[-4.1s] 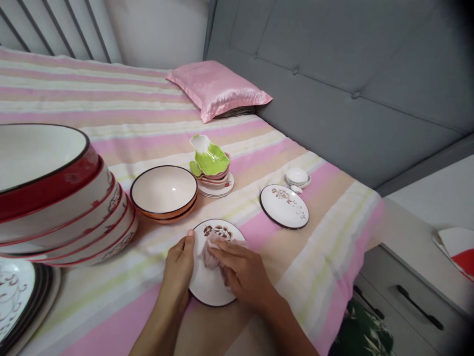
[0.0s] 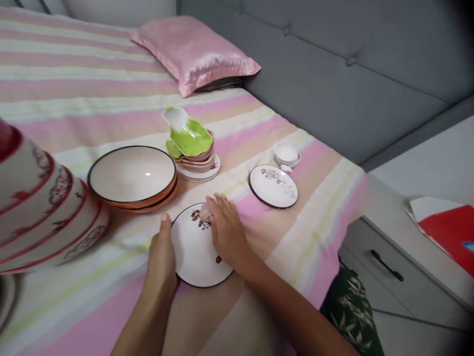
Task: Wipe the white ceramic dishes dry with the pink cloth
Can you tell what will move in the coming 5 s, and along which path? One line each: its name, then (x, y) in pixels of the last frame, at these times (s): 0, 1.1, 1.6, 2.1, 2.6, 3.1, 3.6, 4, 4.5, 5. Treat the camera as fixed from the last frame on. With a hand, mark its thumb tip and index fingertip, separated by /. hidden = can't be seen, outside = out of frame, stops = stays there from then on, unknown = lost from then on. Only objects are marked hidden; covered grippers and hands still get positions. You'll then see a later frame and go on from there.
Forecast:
small white plate with brown flowers: (202, 245) (208, 240) (227, 236) (244, 237) (213, 225) (221, 222) (228, 221) (243, 182) (224, 173) (239, 166)
pink cloth: (207, 213) (245, 226) (259, 224) (280, 232) (248, 193) (240, 197) (245, 195) (260, 171) (251, 180) (262, 175)
left hand: (169, 216)/(185, 220) (182, 216)/(188, 224) (197, 226)/(199, 218) (210, 228)/(212, 220) (169, 238)/(177, 221) (183, 231)/(188, 224) unknown
right hand: (215, 218)/(207, 199) (253, 221)/(251, 205) (251, 227)/(249, 209) (274, 229)/(263, 218) (253, 160)/(225, 177) (236, 195)/(231, 190) (243, 194)/(235, 190) (261, 162)/(254, 157) (248, 170)/(238, 171) (259, 164)/(250, 166)

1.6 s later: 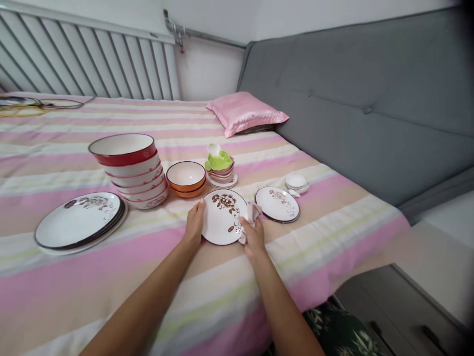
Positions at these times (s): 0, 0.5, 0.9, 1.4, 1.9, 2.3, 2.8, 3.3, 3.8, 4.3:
small white plate with brown flowers: (224, 218) (232, 218) (215, 205) (221, 205) (224, 205) (242, 187) (230, 179) (238, 176) (233, 186) (234, 185)
pink cloth: (250, 220) (259, 224) (242, 193) (236, 195) (239, 193) (258, 183) (249, 187) (257, 185) stops
left hand: (205, 200)/(210, 202) (211, 202)/(216, 204) (191, 199)/(198, 199) (198, 199)/(203, 203) unknown
right hand: (241, 217)/(246, 209) (251, 217)/(251, 213) (246, 172)/(230, 181) (233, 192)/(232, 190) (236, 191)/(234, 190) (257, 176)/(256, 174) (246, 179)/(242, 181) (253, 176)/(250, 178) (250, 179)/(246, 179) (258, 175)/(245, 177)

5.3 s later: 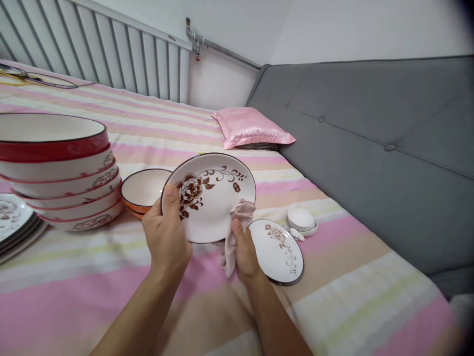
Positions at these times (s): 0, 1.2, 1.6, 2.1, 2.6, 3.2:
small white plate with brown flowers: (209, 198) (183, 188) (209, 205) (229, 237) (223, 235) (226, 224)
pink cloth: (236, 229) (239, 228) (256, 221) (254, 217) (241, 222) (244, 221)
left hand: (172, 183)/(182, 179) (136, 177)/(154, 176) (186, 183)/(188, 183) (232, 210)/(234, 215) (228, 208)/(231, 210) (216, 198)/(220, 202)
right hand: (234, 219)/(222, 219) (260, 212)/(233, 201) (284, 211)/(268, 194) (278, 214)/(261, 194) (248, 213)/(249, 206) (251, 210)/(248, 205)

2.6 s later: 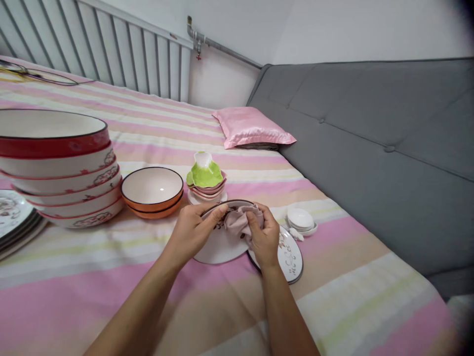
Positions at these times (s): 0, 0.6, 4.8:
small white plate with brown flowers: (223, 233) (226, 223) (223, 224)
left hand: (228, 206)/(231, 209) (217, 197)/(221, 201) unknown
right hand: (248, 212)/(249, 205) (251, 209)/(248, 204) (245, 212)/(236, 208)

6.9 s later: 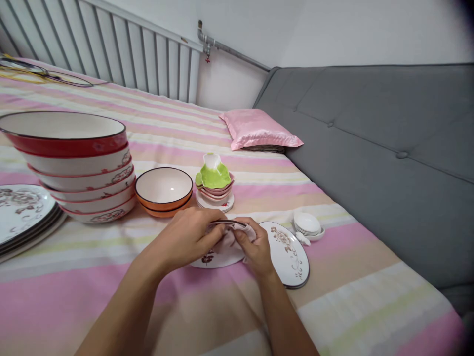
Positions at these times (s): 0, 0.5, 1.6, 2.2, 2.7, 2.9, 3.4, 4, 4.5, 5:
small white plate with brown flowers: (224, 245) (227, 248) (235, 221) (236, 205) (243, 207) (253, 205) (215, 251) (214, 249) (227, 230) (238, 216)
pink cloth: (233, 237) (236, 241) (250, 240) (234, 250) (244, 247) (258, 236) (228, 248) (223, 245) (241, 238) (251, 238)
left hand: (222, 226)/(223, 235) (230, 231)/(236, 239) (226, 201)/(229, 193) (216, 194)/(217, 187) (227, 206)/(224, 196) (234, 201)/(231, 193) (234, 226)/(231, 210) (228, 224)/(217, 235) (224, 199)/(228, 203) (216, 189)/(222, 198)
right hand: (235, 230)/(232, 223) (237, 231)/(237, 223) (260, 216)/(254, 223) (249, 219)/(240, 222) (256, 216)/(242, 213) (271, 214)/(259, 216) (231, 238)/(228, 241) (229, 234)/(223, 227) (250, 222)/(245, 224) (262, 217)/(253, 227)

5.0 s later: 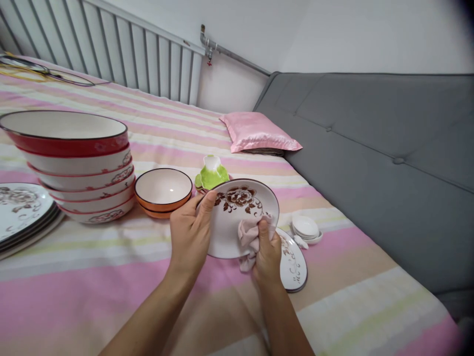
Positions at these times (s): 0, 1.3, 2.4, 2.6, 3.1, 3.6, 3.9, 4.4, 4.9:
small white plate with brown flowers: (238, 219) (247, 211) (222, 242) (224, 239) (232, 223) (233, 213) (231, 210) (227, 206) (205, 191)
pink cloth: (250, 240) (257, 236) (232, 240) (235, 241) (243, 238) (239, 238) (236, 240) (227, 245) (207, 270)
left hand: (217, 192)/(222, 200) (203, 191)/(218, 191) (232, 221)/(229, 225) (230, 213)/(229, 214) (216, 194)/(218, 205) (203, 188)/(212, 194) (197, 188)/(208, 193) (190, 188)/(202, 193) (158, 180)/(175, 178)
right hand: (262, 220)/(252, 230) (267, 220)/(260, 226) (233, 235)/(233, 218) (238, 231)/(237, 218) (251, 224)/(247, 224) (248, 222)/(241, 228) (240, 225)/(235, 230) (232, 232)/(228, 231) (209, 264)/(213, 240)

